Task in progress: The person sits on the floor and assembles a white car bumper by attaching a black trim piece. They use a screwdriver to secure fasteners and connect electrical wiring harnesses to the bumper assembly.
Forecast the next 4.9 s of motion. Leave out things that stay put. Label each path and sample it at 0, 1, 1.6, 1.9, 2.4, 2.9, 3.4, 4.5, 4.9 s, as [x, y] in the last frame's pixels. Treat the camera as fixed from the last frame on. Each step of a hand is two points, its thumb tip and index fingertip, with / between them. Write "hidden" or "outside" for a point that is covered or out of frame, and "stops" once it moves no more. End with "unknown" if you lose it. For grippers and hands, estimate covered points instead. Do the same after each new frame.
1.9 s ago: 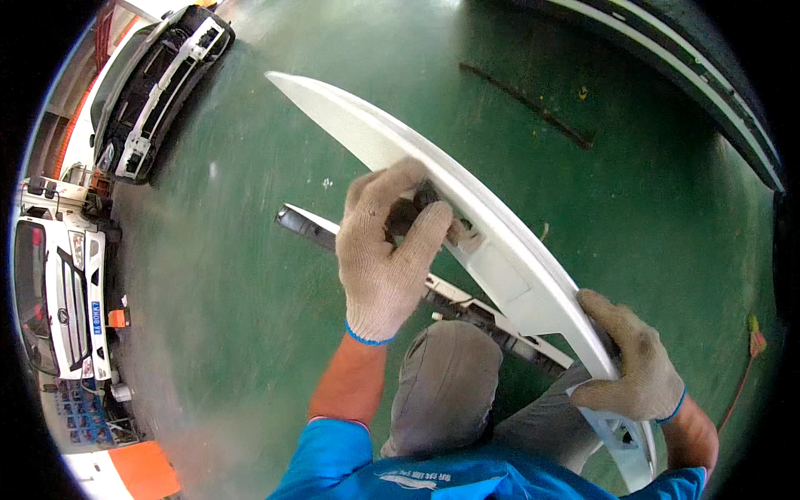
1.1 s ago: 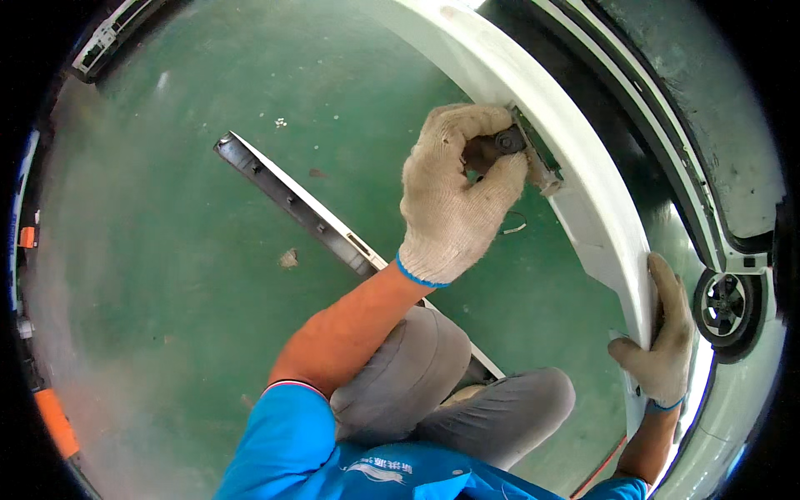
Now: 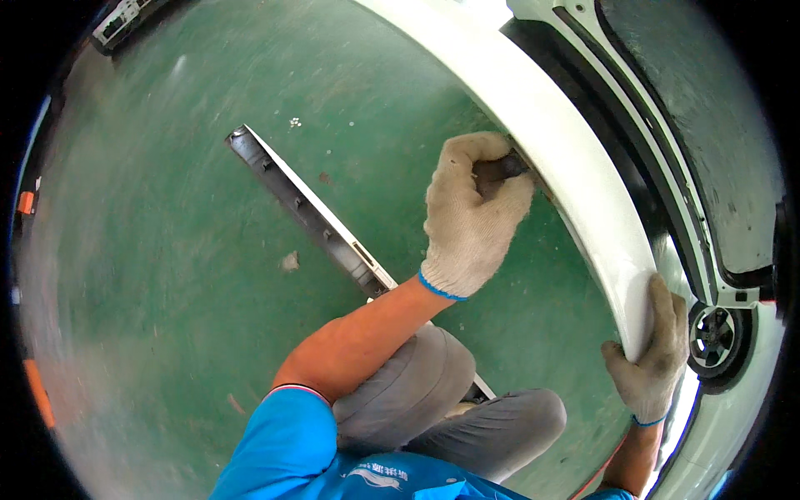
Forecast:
long white car trim panel with black underside: [575, 175] [564, 241] [436, 306] [451, 328] [436, 315] [432, 301] [433, 287] [445, 292] [448, 289]
backup camera module with wiring harness: [512, 167] [522, 170] [425, 235] [445, 270] [463, 303] [492, 302] [478, 310] [494, 285] [499, 290]
left hand: [523, 176]/[497, 150] [508, 173]/[500, 142] [320, 157]/[295, 136] [319, 100]/[411, 107] [357, 142]/[396, 137] [354, 140]/[394, 140] [370, 144]/[402, 147] [449, 297]/[446, 260] [460, 314]/[453, 284]
right hand: [624, 354]/[658, 273] [604, 392]/[619, 302] [519, 451]/[461, 399] [508, 465]/[460, 417] [475, 326]/[477, 281] [484, 316]/[473, 272] [483, 317]/[470, 287] [503, 289]/[485, 259] [506, 290]/[491, 262]

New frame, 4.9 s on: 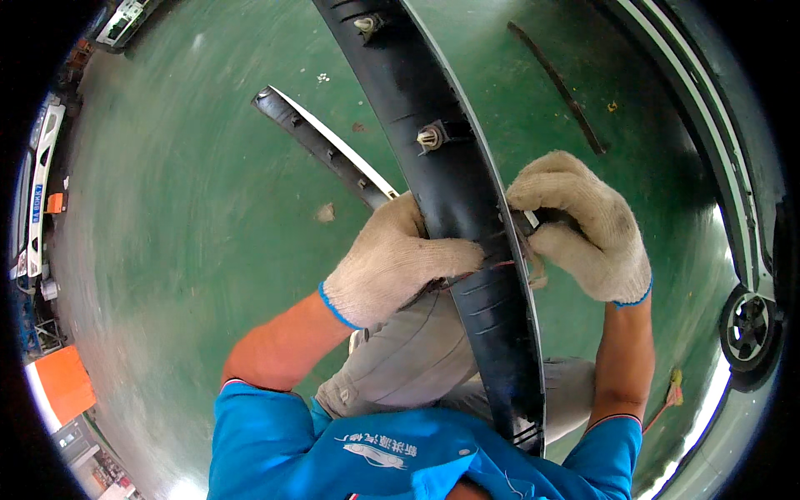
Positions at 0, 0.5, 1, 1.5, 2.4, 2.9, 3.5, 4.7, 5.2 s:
long white car trim panel with black underside: [475, 231] [490, 225] [508, 211] [505, 233] [453, 300] [450, 304] [446, 299] [457, 303] [467, 303]
backup camera module with wiring harness: [530, 234] [550, 229] [546, 228] [539, 244] [514, 267] [506, 260] [474, 244] [465, 250] [471, 236]
left hand: [486, 259]/[482, 227] [487, 221]/[490, 225] [498, 229]/[498, 217] [484, 218]/[492, 213] [444, 215]/[444, 175] [438, 213]/[444, 176] [445, 216]/[437, 178] [452, 222]/[468, 199] [468, 205]/[456, 165]
right hand: [539, 235]/[521, 200] [557, 242]/[538, 203] [557, 240]/[545, 208] [552, 241]/[541, 200] [522, 273]/[510, 247] [501, 311]/[501, 237] [503, 289]/[490, 220] [511, 353]/[485, 267] [507, 429]/[484, 344]

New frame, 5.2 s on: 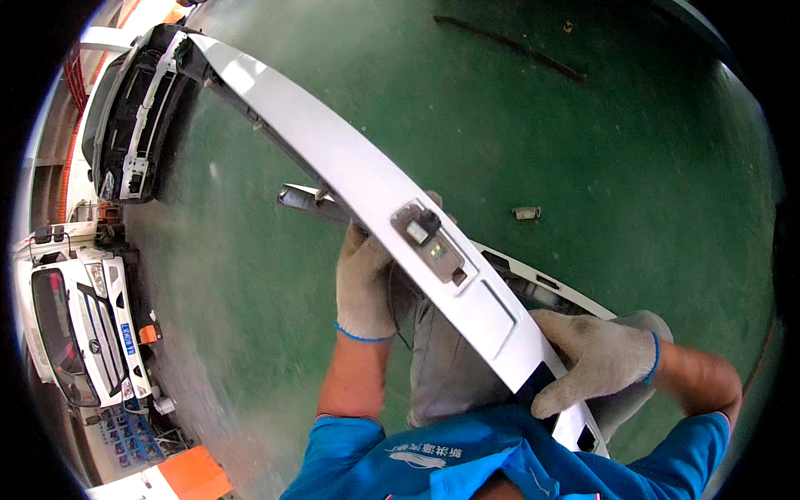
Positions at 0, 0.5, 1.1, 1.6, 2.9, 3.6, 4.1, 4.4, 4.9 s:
long white car trim panel with black underside: [452, 300] [492, 253] [522, 214] [532, 205] [554, 189] [563, 180] [561, 190] [553, 193] [522, 223]
backup camera module with wiring harness: [431, 244] [477, 187] [492, 141] [495, 117] [512, 92] [506, 102] [514, 103] [512, 98] [494, 118]
left hand: [398, 226]/[400, 193] [410, 195]/[409, 155] [428, 257]/[448, 206] [435, 242]/[459, 214] [303, 5]/outside [397, 163]/[396, 156] [509, 210]/[494, 186] [492, 194]/[499, 186] [473, 147]/[493, 125]
right hand: [532, 409]/[521, 328] [564, 352]/[543, 319] [565, 309]/[549, 281] [579, 276]/[555, 248] [584, 249]/[566, 228] [580, 267]/[552, 222] [586, 258]/[567, 231] [577, 254]/[551, 231] [550, 269]/[556, 266]

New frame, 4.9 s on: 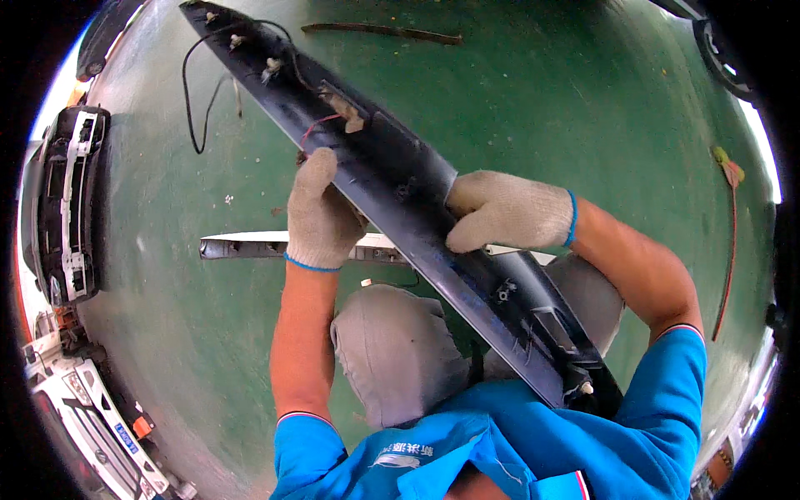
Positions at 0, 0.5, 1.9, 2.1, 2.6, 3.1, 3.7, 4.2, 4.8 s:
long white car trim panel with black underside: [406, 206] [377, 268] [314, 346] [311, 369] [333, 349] [327, 352] [331, 359] [327, 358] [324, 360]
backup camera module with wiring harness: [342, 110] [288, 141] [173, 229] [144, 249] [173, 247] [157, 258] [156, 279] [158, 277] [164, 270]
clear rectangular license plate light: [436, 190] [436, 190] [431, 190] [430, 193] [448, 172] [467, 292] [456, 337] [455, 337] [452, 348]
left hand: [321, 150]/[351, 117] [263, 176]/[292, 145] [163, 293]/[181, 243] [143, 320]/[155, 271] [163, 303]/[178, 257] [175, 328]/[177, 255] [187, 344]/[187, 265] [186, 344]/[189, 263] [188, 328]/[196, 260]
right hand: [454, 244]/[466, 236] [508, 274]/[491, 252] [453, 196]/[443, 178] [447, 201]/[437, 190] [455, 178]/[448, 174] [496, 291]/[457, 261] [490, 352]/[465, 318] [494, 346]/[468, 317] [492, 352]/[466, 329]

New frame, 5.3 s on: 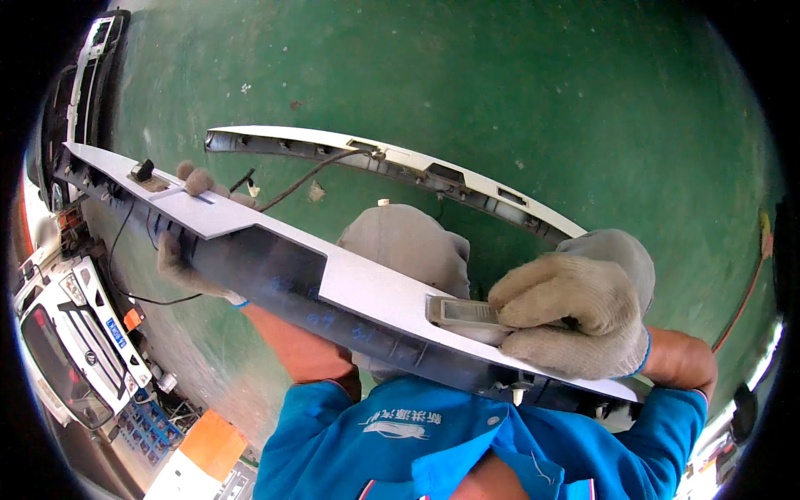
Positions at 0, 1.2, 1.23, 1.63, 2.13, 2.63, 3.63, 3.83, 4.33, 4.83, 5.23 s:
long white car trim panel with black underside: [322, 287] [329, 296] [329, 295] [308, 305] [294, 303] [320, 302] [337, 227] [343, 212] [348, 182] [368, 148] [385, 95]
backup camera module with wiring harness: [148, 176] [144, 180] [145, 180] [151, 180] [147, 188] [146, 177] [167, 139] [172, 130] [174, 121] [186, 111] [170, 57]
clear rectangular license plate light: [466, 317] [465, 322] [464, 321] [460, 324] [452, 327] [459, 317] [487, 253] [507, 240] [529, 206] [532, 156] [573, 133]
left hand: [166, 244]/[168, 176] [161, 240]/[183, 167] [162, 239]/[184, 166] [170, 247]/[188, 169] [167, 253]/[180, 180] [151, 239]/[167, 178] [144, 172]/[172, 133] [149, 162]/[176, 125] [162, 148]/[190, 111] [186, 134]/[203, 99] [188, 79]/[204, 39]
right hand: [512, 349]/[510, 325] [506, 349]/[504, 325] [506, 349]/[503, 326] [528, 346]/[509, 329] [516, 409]/[496, 336] [542, 368]/[507, 313] [588, 294]/[544, 240] [604, 287]/[565, 234] [626, 250]/[596, 206] [626, 197]/[603, 172] [634, 184]/[628, 162]

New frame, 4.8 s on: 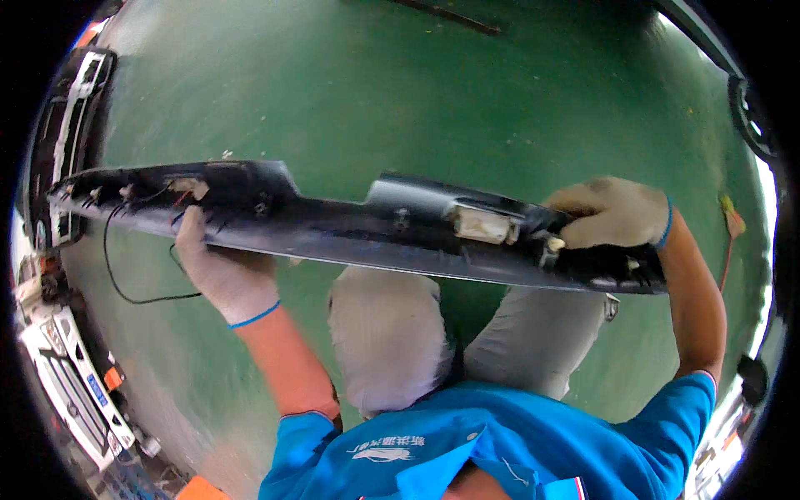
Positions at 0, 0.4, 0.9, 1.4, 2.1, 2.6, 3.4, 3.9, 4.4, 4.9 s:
long white car trim panel with black underside: [350, 231] [361, 185] [386, 185] [386, 147] [410, 175] [407, 178] [422, 183] [462, 247] [434, 313] [422, 319]
backup camera module with wiring harness: [188, 187] [178, 136] [244, 143] [250, 142] [264, 149] [272, 154] [264, 156] hidden hidden hidden
clear rectangular license plate light: [482, 225] [514, 199] [505, 190] [499, 136] [527, 169] [538, 175] [533, 180] [470, 228] [405, 283] [405, 291]
left hand: [190, 210]/[201, 176] [196, 163]/[206, 122] [256, 162]/[259, 135] [260, 143]/[262, 134] [292, 179]/[293, 138] [311, 186]/[316, 140] [293, 190]/[295, 149] [248, 187]/[269, 164] [333, 143]/[318, 99] [300, 132]/[283, 100]
right hand: [569, 240]/[549, 221] [579, 225]/[573, 205] [577, 199]/[572, 175] [554, 252]/[550, 229] [636, 222]/[607, 186] [635, 218]/[615, 187] [636, 221]/[612, 194] [658, 323]/[640, 289] [721, 385]/[733, 368] [700, 355]/[718, 304]

